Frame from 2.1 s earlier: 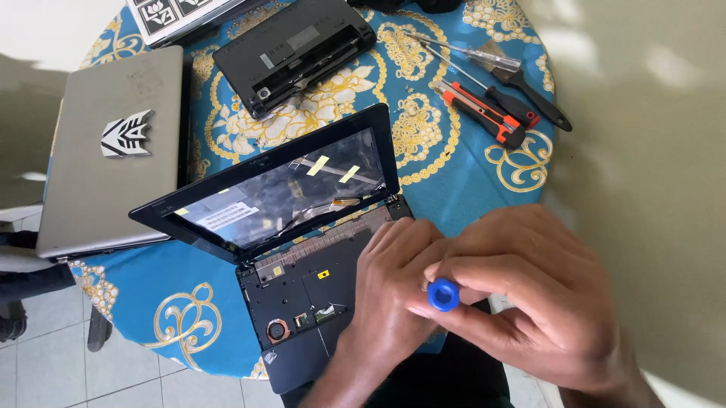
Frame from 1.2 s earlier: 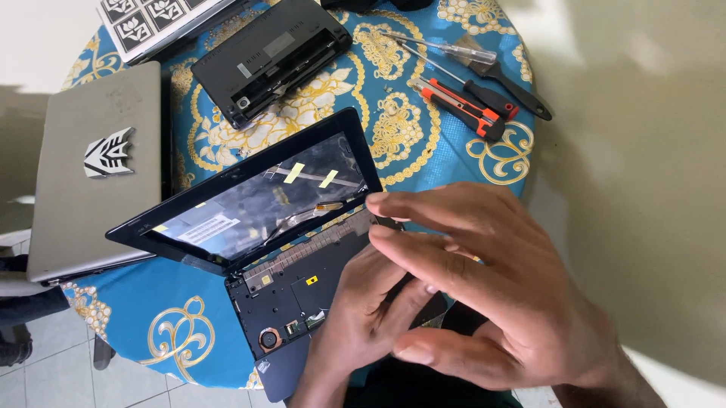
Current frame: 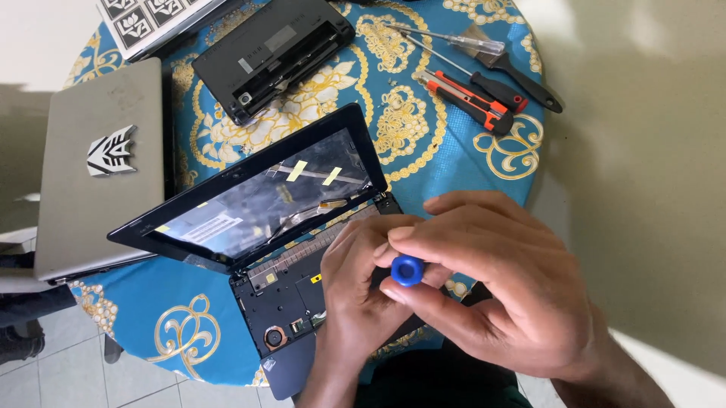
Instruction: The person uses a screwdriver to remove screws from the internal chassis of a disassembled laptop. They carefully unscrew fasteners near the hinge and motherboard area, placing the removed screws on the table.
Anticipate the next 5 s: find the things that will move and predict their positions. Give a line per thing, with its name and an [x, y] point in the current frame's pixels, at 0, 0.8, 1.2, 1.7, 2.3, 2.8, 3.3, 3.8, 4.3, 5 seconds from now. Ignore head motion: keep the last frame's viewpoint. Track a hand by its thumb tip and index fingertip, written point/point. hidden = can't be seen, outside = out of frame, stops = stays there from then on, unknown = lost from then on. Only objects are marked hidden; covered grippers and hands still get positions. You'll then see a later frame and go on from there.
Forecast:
screwdriver with black handle and blue cap: [406, 270] [461, 260] [567, 215] [634, 183] [658, 198] [596, 234] [485, 216] [429, 265] [318, 304] [307, 301]
left hand: [437, 260]/[414, 251] [412, 275]/[419, 234] [434, 265]/[432, 225] [417, 184]/[434, 155] [417, 157]/[422, 148] [396, 225]/[401, 203] [307, 341]/[298, 314] [316, 375]/[247, 329] [329, 381]/[238, 327] [324, 381]/[242, 326]
right hand: [382, 285]/[402, 246] [433, 272]/[436, 227] [612, 194]/[650, 136] outside/[725, 137] outside [692, 210]/[655, 201] [533, 202]/[567, 168] [483, 252]/[495, 206] [353, 303]/[354, 274] [343, 293]/[331, 267]

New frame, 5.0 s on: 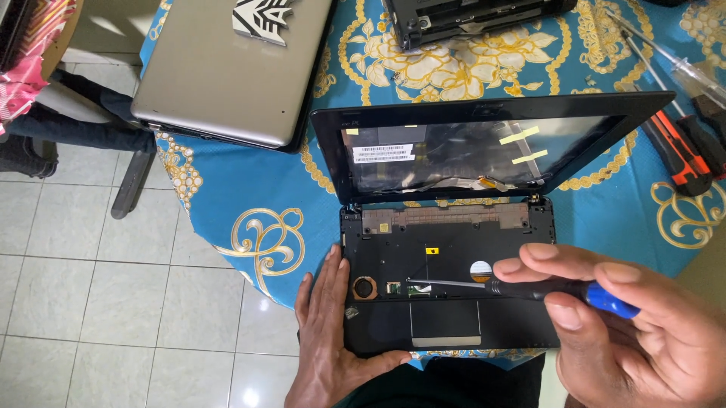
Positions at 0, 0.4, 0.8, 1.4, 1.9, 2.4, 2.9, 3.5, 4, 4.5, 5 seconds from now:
screwdriver with black handle and blue cap: [516, 289] [510, 337] [488, 345] [439, 362] [461, 364] [474, 343] [474, 340] [458, 350] [433, 380] [455, 383] [458, 373]
left hand: [409, 354]/[343, 261] [410, 353]/[349, 261] [410, 352]/[352, 262] [406, 347]/[354, 261] [411, 353]/[355, 261] [410, 352]/[356, 262] [412, 353]/[360, 261] [411, 352]/[361, 262] stops
right hand: [571, 301]/[605, 274] outside/[493, 379] [500, 285]/[471, 322] [445, 401]/[433, 407] [564, 404]/[454, 365] [584, 341]/[485, 322] [615, 365]/[473, 316] outside/[489, 326] outside/[460, 345] [497, 358]/[414, 341] [465, 310]/[411, 365]

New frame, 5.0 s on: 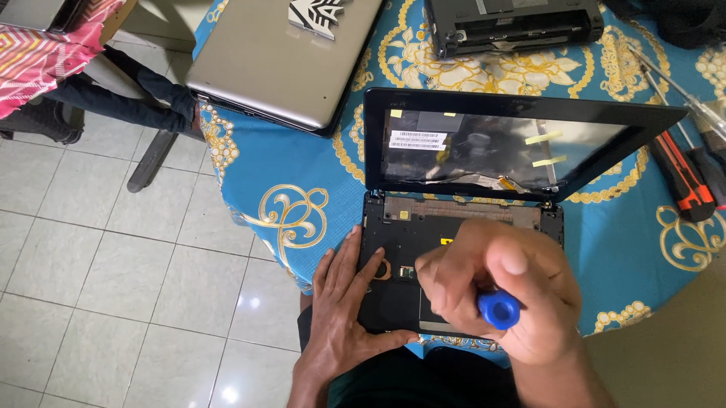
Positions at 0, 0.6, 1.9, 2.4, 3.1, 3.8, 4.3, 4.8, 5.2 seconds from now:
screwdriver with black handle and blue cap: [488, 304] [489, 280] [614, 332] outside outside outside outside [610, 252] [524, 224]
left hand: [419, 337]/[382, 248] [417, 337]/[381, 247] [413, 309]/[393, 251] [455, 286]/[461, 273] [577, 200]/[596, 199] [582, 186]/[582, 186] [642, 285]/[670, 271] [378, 253]/[378, 227] [374, 247]/[372, 224]
right hand: [501, 250]/[445, 300] [608, 282]/[455, 268] outside/[549, 351] outside outside outside outside [667, 250]/[579, 257] [596, 214]/[514, 228]

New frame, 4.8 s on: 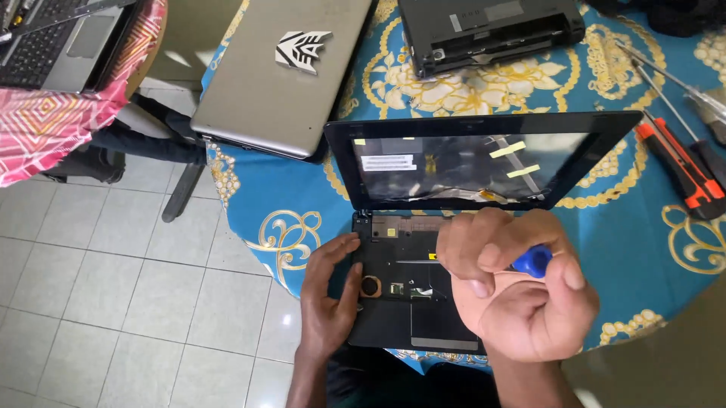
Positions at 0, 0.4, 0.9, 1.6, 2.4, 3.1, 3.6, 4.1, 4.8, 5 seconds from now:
screwdriver with black handle and blue cap: [510, 262] [433, 239] [383, 225] [386, 237] [287, 267] [323, 263] [337, 255] [355, 244] [382, 251] [389, 253]
left hand: [357, 268]/[356, 243] [356, 263]/[352, 241] [354, 260]/[351, 239] [344, 261]/[347, 239] [342, 261]/[343, 241] [341, 262]/[345, 244] [340, 261]/[345, 243] [344, 278]/[351, 216] [386, 271]/[358, 185] [392, 273]/[384, 253]
right hand: [561, 258]/[484, 267] [490, 227]/[424, 243] [422, 227]/[372, 246] [416, 210]/[402, 272] [294, 309]/[314, 330] [342, 257]/[335, 284] [362, 228]/[349, 293] [346, 218]/[333, 251] [363, 244]/[322, 193] [326, 281]/[331, 187]

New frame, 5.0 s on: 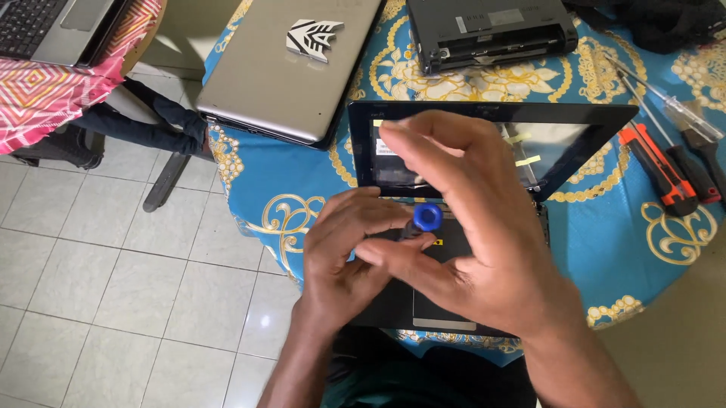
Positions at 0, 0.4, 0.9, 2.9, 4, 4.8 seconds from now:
screwdriver with black handle and blue cap: [420, 223] [399, 234] [507, 231] outside [658, 315] [409, 201]
left hand: [423, 242]/[414, 224] [403, 252]/[401, 204] [384, 254]/[389, 238] [558, 186]/[571, 194] [430, 274]/[428, 273] [352, 248]/[350, 231]
right hand: [372, 239]/[388, 147] [394, 241]/[367, 211] [554, 226]/[548, 178] outside outside [439, 185]/[452, 154]

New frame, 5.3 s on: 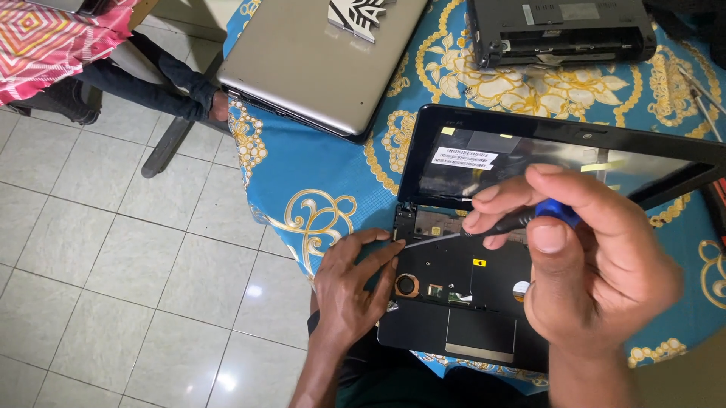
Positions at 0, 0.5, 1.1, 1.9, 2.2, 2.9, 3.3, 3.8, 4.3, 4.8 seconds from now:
screwdriver with black handle and blue cap: [499, 227] [476, 232] [448, 232] [508, 246] [469, 240] [494, 218] [476, 224] [461, 229] [430, 221] [435, 263]
left hand: [393, 261]/[398, 243] [391, 261]/[403, 240] [394, 260]/[395, 238] [403, 259]/[399, 233] [404, 260]/[400, 243] [401, 269]/[401, 226] [420, 260]/[428, 260] [422, 252]/[427, 248] [404, 255]/[391, 270] [397, 264]/[396, 277]
right hand: [540, 228]/[537, 176] [496, 242]/[466, 213] [464, 222]/[428, 228] [514, 202]/[487, 253] [476, 265]/[461, 230] [581, 208]/[488, 210] [469, 239]/[465, 298] [484, 205]/[444, 232] [439, 210]/[413, 236] [440, 246]/[422, 315]

